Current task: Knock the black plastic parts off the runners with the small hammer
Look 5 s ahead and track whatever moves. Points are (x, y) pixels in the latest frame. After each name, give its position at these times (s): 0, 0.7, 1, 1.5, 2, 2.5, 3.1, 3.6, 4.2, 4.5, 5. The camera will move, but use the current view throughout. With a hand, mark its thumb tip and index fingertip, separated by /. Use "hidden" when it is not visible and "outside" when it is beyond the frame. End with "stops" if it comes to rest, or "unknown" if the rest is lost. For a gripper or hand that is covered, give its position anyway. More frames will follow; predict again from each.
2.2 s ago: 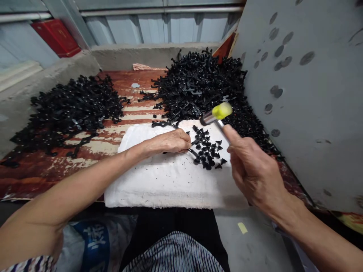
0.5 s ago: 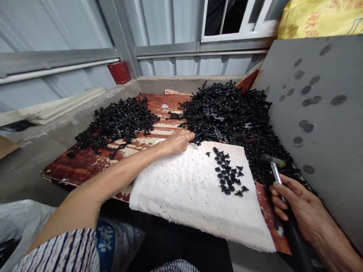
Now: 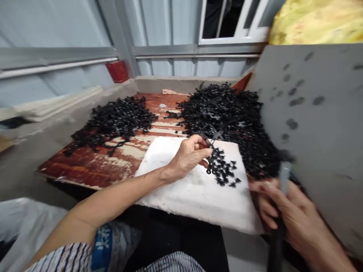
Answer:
small hammer with yellow tip and black handle: (281, 200) (245, 210) (251, 209) (244, 207) (252, 212) (252, 210) (252, 209) (255, 194) (242, 184) (240, 184) (262, 207)
black plastic linkage piece: (209, 148) (220, 192) (221, 199) (222, 200) (204, 182) (205, 181) (205, 181) (205, 179) (205, 179) (204, 179) (207, 173)
left hand: (213, 150)/(208, 146) (209, 184)/(213, 182) (212, 195)/(207, 196) (218, 203)/(214, 209) (209, 172)/(206, 180) (211, 171)/(208, 178) (211, 172)/(207, 178) (210, 174)/(205, 179) (211, 173)/(206, 181) (210, 174)/(206, 182) (215, 176)/(214, 176)
right hand: (256, 179)/(260, 186) (234, 201)/(233, 202) (234, 195)/(239, 200) (230, 191)/(232, 194) (243, 193)/(246, 193) (242, 192)/(244, 194) (242, 192)/(244, 193) (252, 199)/(246, 176) (259, 203)/(244, 172) (255, 204)/(240, 174) (258, 191)/(255, 175)

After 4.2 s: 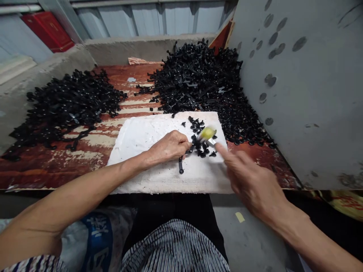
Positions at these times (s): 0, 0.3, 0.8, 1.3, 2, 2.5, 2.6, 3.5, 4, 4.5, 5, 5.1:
small hammer with yellow tip and black handle: (220, 153) (218, 152) (239, 170) (238, 172) (240, 174) (217, 175) (209, 177) (222, 184) (228, 186) (228, 185) (230, 185) (230, 182)
black plastic linkage piece: (184, 155) (183, 155) (184, 148) (184, 147) (180, 150) (189, 179) (186, 179) (180, 152) (183, 149) stops
left hand: (190, 148)/(185, 156) (189, 148)/(184, 158) (194, 150)/(192, 150) (190, 149)/(189, 149) (184, 156)/(183, 156) (183, 189)/(187, 191) (181, 188)/(187, 192) (180, 147)/(177, 149) (184, 146)/(179, 147) stops
right hand: (237, 167)/(221, 140) (233, 169)/(217, 142) (236, 156)/(233, 141) (234, 156)/(234, 144) (233, 161)/(232, 157) (200, 169)/(206, 175) (193, 171)/(201, 179) (213, 169)/(207, 173) (221, 172)/(211, 173) (221, 172)/(211, 173) (222, 171)/(216, 174) (222, 170)/(215, 168)

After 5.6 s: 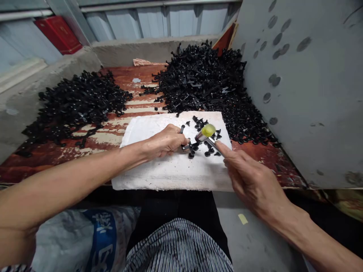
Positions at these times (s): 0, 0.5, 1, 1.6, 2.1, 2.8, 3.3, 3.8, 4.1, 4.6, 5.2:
small hammer with yellow tip and black handle: (221, 153) (223, 151) (245, 171) (243, 177) (242, 177) (247, 163) (255, 169) (233, 160) (241, 167) (240, 170) (232, 171)
black plastic linkage piece: (189, 146) (188, 146) (191, 153) (199, 163) (199, 163) (198, 161) (197, 161) (196, 161) (197, 161) (207, 158) (194, 154)
left hand: (187, 144)/(185, 141) (188, 144)/(185, 143) (194, 142)/(189, 148) (205, 155)/(199, 163) (205, 156)/(199, 162) (204, 156)/(196, 159) (203, 156)/(194, 159) (202, 156)/(194, 160) (201, 156)/(194, 161) (193, 146)/(188, 158) (197, 145)/(195, 151)
right hand: (233, 165)/(218, 139) (233, 167)/(219, 141) (230, 158)/(228, 161) (232, 158)/(234, 162) (232, 159)/(233, 162) (242, 163)/(234, 144) (256, 179)/(250, 147) (245, 176)/(233, 150) (242, 171)/(231, 150) (225, 162)/(227, 167) (221, 157)/(222, 163)

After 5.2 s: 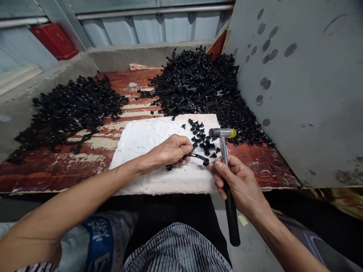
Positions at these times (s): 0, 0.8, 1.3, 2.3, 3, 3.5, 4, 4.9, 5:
small hammer with yellow tip and black handle: (226, 174) (229, 172) (231, 173) (234, 169) (234, 169) (233, 169) (232, 149) (229, 148) (214, 150)
left hand: (192, 148)/(190, 154) (190, 146)/(190, 152) (190, 148)/(184, 154) (189, 147)/(183, 151) (188, 147)/(182, 152) (189, 147)/(184, 153) stops
right hand: (214, 159)/(217, 166) (220, 157)/(222, 163) (221, 160)/(215, 153) (228, 156)/(222, 146) (228, 155)/(223, 146) (228, 157)/(224, 146) (230, 154)/(220, 131) (228, 157)/(215, 136) (224, 162)/(209, 144)

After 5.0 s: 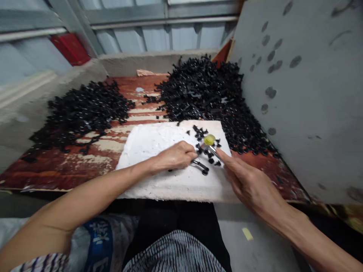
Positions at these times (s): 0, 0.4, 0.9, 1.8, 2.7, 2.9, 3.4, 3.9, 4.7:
small hammer with yellow tip and black handle: (220, 159) (254, 161) (251, 159) (257, 170) (258, 171) (258, 169) (259, 168) (257, 169) (250, 166)
black plastic linkage piece: (193, 162) (165, 130) hidden hidden hidden hidden hidden hidden hidden
black plastic linkage piece: hidden hidden hidden (167, 144) (182, 144) (187, 144) (190, 145) stops
left hand: (195, 157)/(189, 163) (162, 125)/(160, 131) (177, 116)/(180, 116) (170, 148)/(170, 139) (186, 142)/(185, 138) (193, 142)/(191, 138) (194, 144)/(192, 141) stops
right hand: (230, 172)/(214, 153) (248, 152)/(242, 142) (242, 152)/(240, 150) (250, 154)/(251, 152) (248, 154)/(248, 150) (250, 154)/(249, 150) (250, 154)/(251, 151) (247, 155)/(250, 151) (240, 156)/(238, 148)

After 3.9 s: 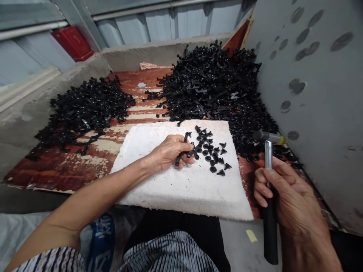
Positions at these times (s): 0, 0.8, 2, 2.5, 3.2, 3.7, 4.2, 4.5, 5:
small hammer with yellow tip and black handle: (269, 185) (260, 181) (233, 159) (237, 163) (251, 188) stops
black plastic linkage piece: (188, 151) (187, 151) (188, 151) (185, 150) (187, 151) (188, 155) (187, 155) (192, 160) (195, 159)
left hand: (194, 147)/(190, 145) (194, 149)/(191, 144) (193, 149)/(190, 147) (193, 147)/(188, 146) (195, 147)/(191, 147) (181, 155)/(179, 143) (196, 153)/(188, 154) (196, 151)/(193, 159) (199, 150)/(197, 160)
right hand: (257, 167)/(261, 161) (247, 168)/(245, 156) (233, 172)/(220, 140) (235, 169)/(227, 142) (244, 177)/(242, 157) stops

